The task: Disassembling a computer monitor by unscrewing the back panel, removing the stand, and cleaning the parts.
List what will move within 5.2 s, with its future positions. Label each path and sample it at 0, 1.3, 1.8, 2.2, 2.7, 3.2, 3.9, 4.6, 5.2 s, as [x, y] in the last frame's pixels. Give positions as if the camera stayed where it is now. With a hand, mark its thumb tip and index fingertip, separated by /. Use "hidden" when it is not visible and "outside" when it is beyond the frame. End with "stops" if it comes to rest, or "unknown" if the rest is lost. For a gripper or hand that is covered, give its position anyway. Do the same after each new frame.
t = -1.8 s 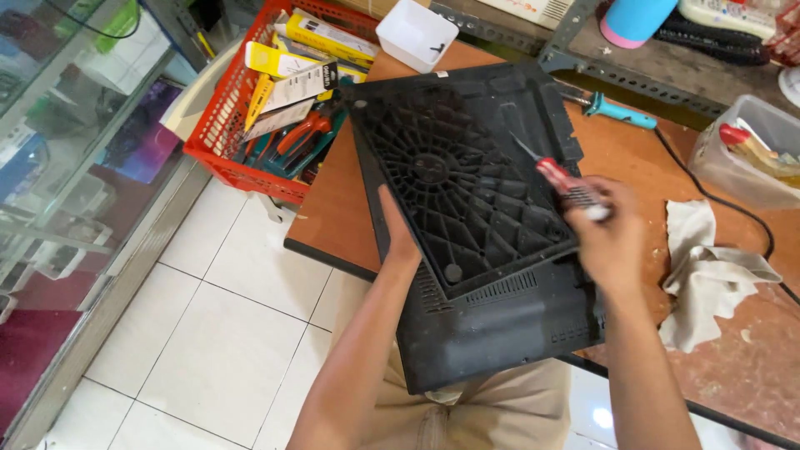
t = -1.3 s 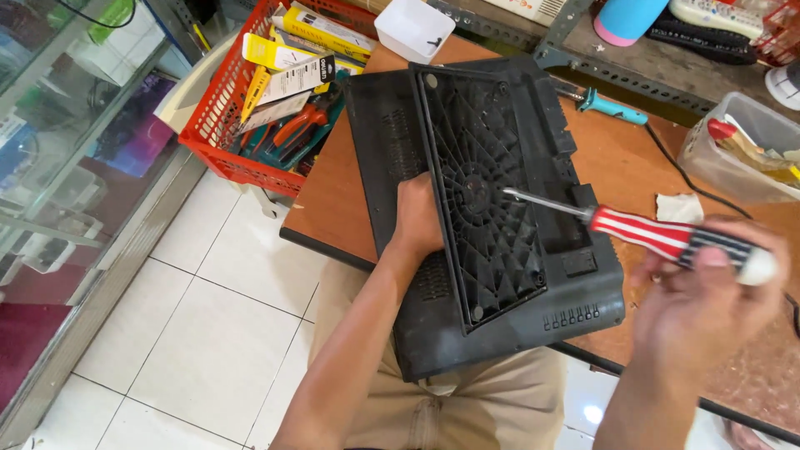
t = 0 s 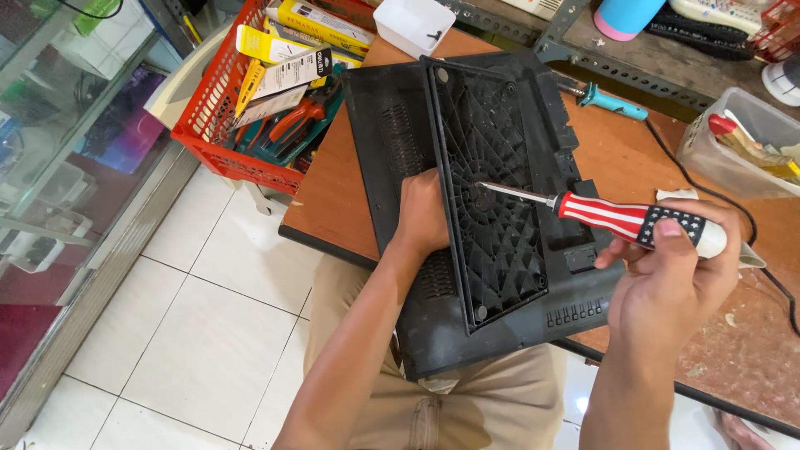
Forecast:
flag-patterned screwdriver: [606, 215] [600, 147] [596, 133] [599, 131] [592, 136] [599, 135] [593, 144] [590, 148] [593, 127]
right hand: [666, 225]/[666, 216] [647, 96]/[672, 142] [641, 98]/[636, 90] [656, 93]/[681, 81] [742, 60]/[687, 105] [731, 48]/[693, 84] [714, 67]/[698, 113] [704, 113]/[683, 125] [651, 104]/[662, 79]

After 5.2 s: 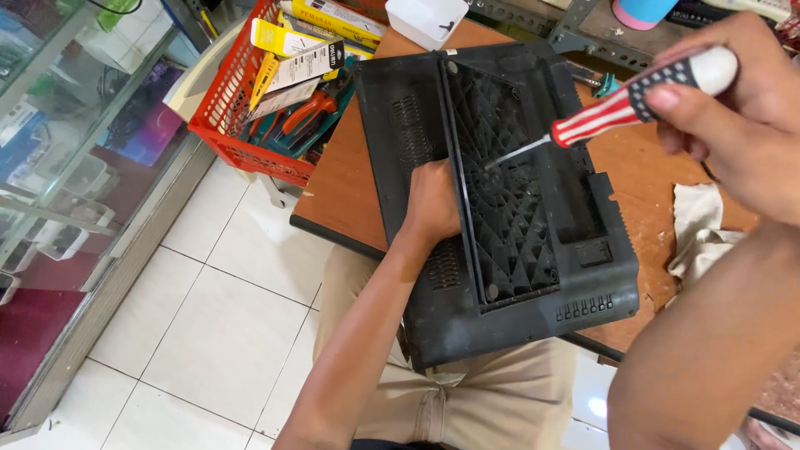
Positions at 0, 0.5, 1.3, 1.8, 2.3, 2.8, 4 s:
flag-patterned screwdriver: [600, 117] [601, 123] [608, 124] [613, 126] [605, 107] [604, 104] [600, 100]
right hand: [659, 93]/[671, 68] [654, 61]/[683, 71] [663, 50]/[677, 61] [686, 64]/[693, 51] [706, 65]/[711, 25] [702, 64]/[723, 14] [683, 62]/[730, 23]

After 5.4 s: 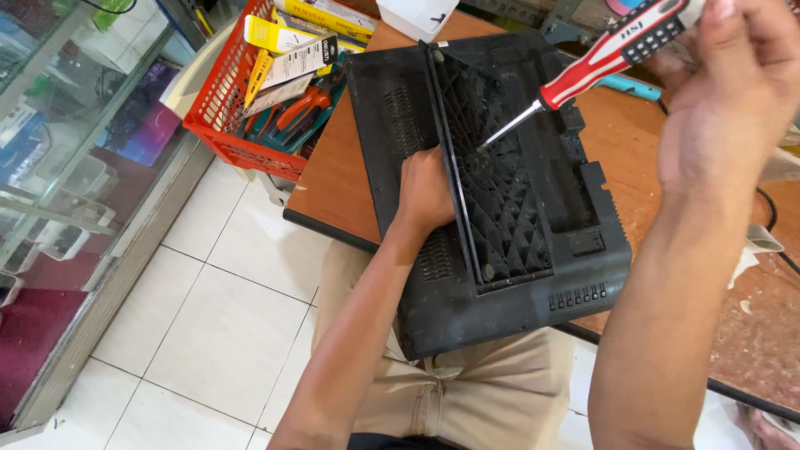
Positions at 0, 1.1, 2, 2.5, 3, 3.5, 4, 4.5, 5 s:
flag-patterned screwdriver: [588, 72] [572, 62] [571, 62] [571, 63] [574, 63] [574, 64] [650, 73] [550, 146] [534, 146]
right hand: [706, 1]/[705, 16] outside [651, 7]/outside outside [670, 13]/outside [653, 21]/outside [737, 35]/outside [553, 107]/[550, 79] [513, 110]/[521, 106]

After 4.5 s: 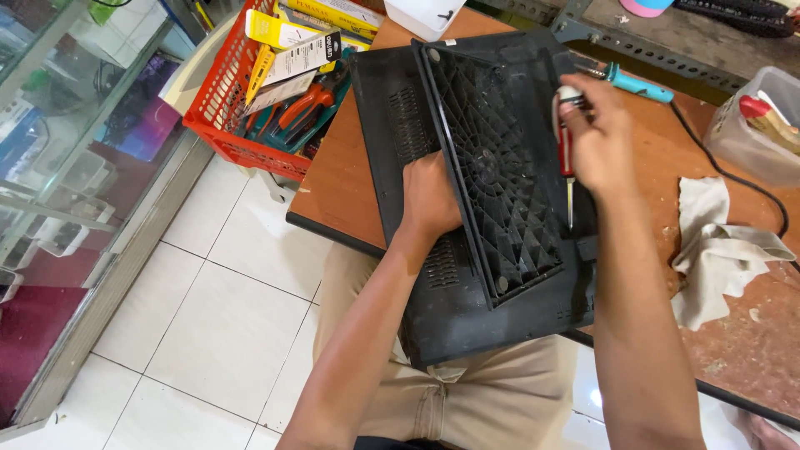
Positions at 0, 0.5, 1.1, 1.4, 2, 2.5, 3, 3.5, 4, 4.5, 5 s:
black monitor stand: [488, 170] [488, 171] [490, 171] [491, 171] [493, 175] [493, 175] [484, 171] [462, 151] [465, 152] [459, 133] [486, 129]
small black screw: hidden hidden hidden hidden [487, 150] [481, 151] [461, 67] [448, 13] hidden hidden hidden
left hand: [475, 172]/[450, 186] [475, 175]/[454, 182] [479, 180]/[455, 181] [479, 182]/[457, 181] [480, 178]/[457, 181] [474, 177]/[455, 183] [458, 173]/[439, 186] [446, 163]/[433, 184] [447, 166]/[433, 184] [465, 162]/[452, 180] [481, 159]/[478, 160]
right hand: [566, 108]/[563, 79] [524, 111]/[532, 107] [486, 152]/[494, 162] [487, 156]/[499, 169] [492, 155]/[489, 153] [489, 148]/[474, 149] [515, 60]/[521, 48] [454, 11]/[453, 15] outside [463, 227]/[495, 150] [513, 208]/[510, 173]

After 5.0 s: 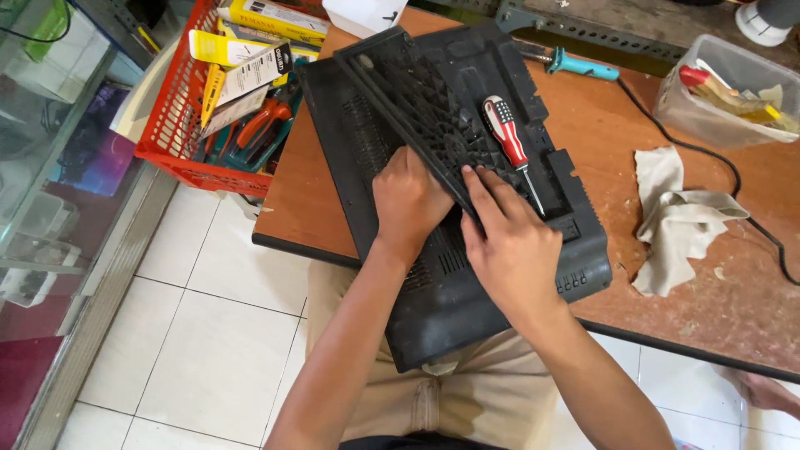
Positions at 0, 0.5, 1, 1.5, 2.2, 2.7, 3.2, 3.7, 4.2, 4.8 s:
black monitor stand: [435, 131] [494, 126] [497, 157] [513, 160] [512, 147] [521, 150] [542, 155] [651, 145] [521, 148] [488, 200]
left hand: [436, 160]/[433, 162] [501, 155]/[478, 158] [511, 188]/[483, 194] [500, 226]/[486, 212] [514, 217]/[494, 204] [521, 215]/[506, 197] [521, 217]/[496, 197] [494, 195]/[494, 152] [505, 210]/[498, 176] [500, 194]/[481, 174]
right hand: [471, 205]/[463, 171] [534, 208]/[531, 173] [536, 243]/[511, 230] [555, 239]/[560, 218] [561, 227]/[563, 213] [569, 224]/[574, 211] [571, 232]/[585, 219] [632, 232]/[689, 217] [544, 214]/[593, 173] [498, 186]/[518, 172]

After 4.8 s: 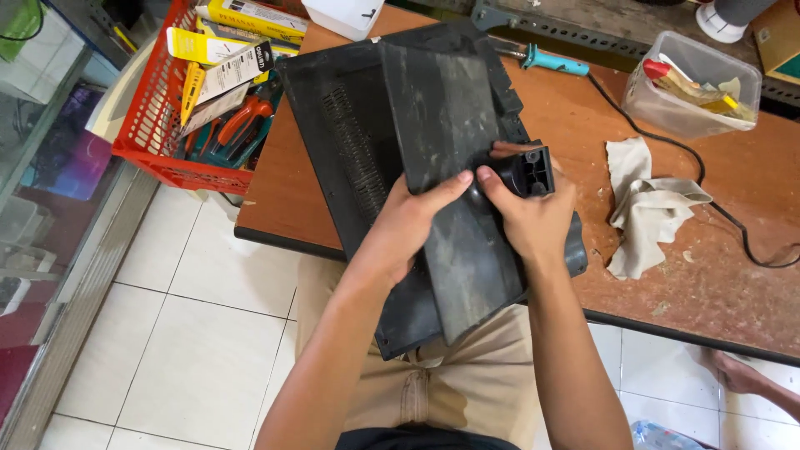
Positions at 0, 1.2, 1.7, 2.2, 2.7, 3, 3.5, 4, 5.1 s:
black monitor stand: [465, 185] [478, 196] [471, 199] [441, 215] [445, 211] [447, 209] [453, 212] [461, 212] [466, 215]
left hand: [475, 176]/[459, 161] [461, 176]/[471, 172] [453, 207]/[451, 190] [482, 116]/[472, 115] [482, 140]/[461, 151] [484, 138]/[461, 149] [483, 140]/[469, 153] [480, 137]/[470, 148] [481, 133]/[466, 148]
right hand: [475, 172]/[493, 158] [563, 159]/[543, 179] [618, 167]/[544, 181] [502, 160]/[461, 193] [491, 150]/[452, 189] [494, 143]/[455, 181] [504, 144]/[466, 183] [484, 168]/[483, 153] [465, 188]/[501, 189]

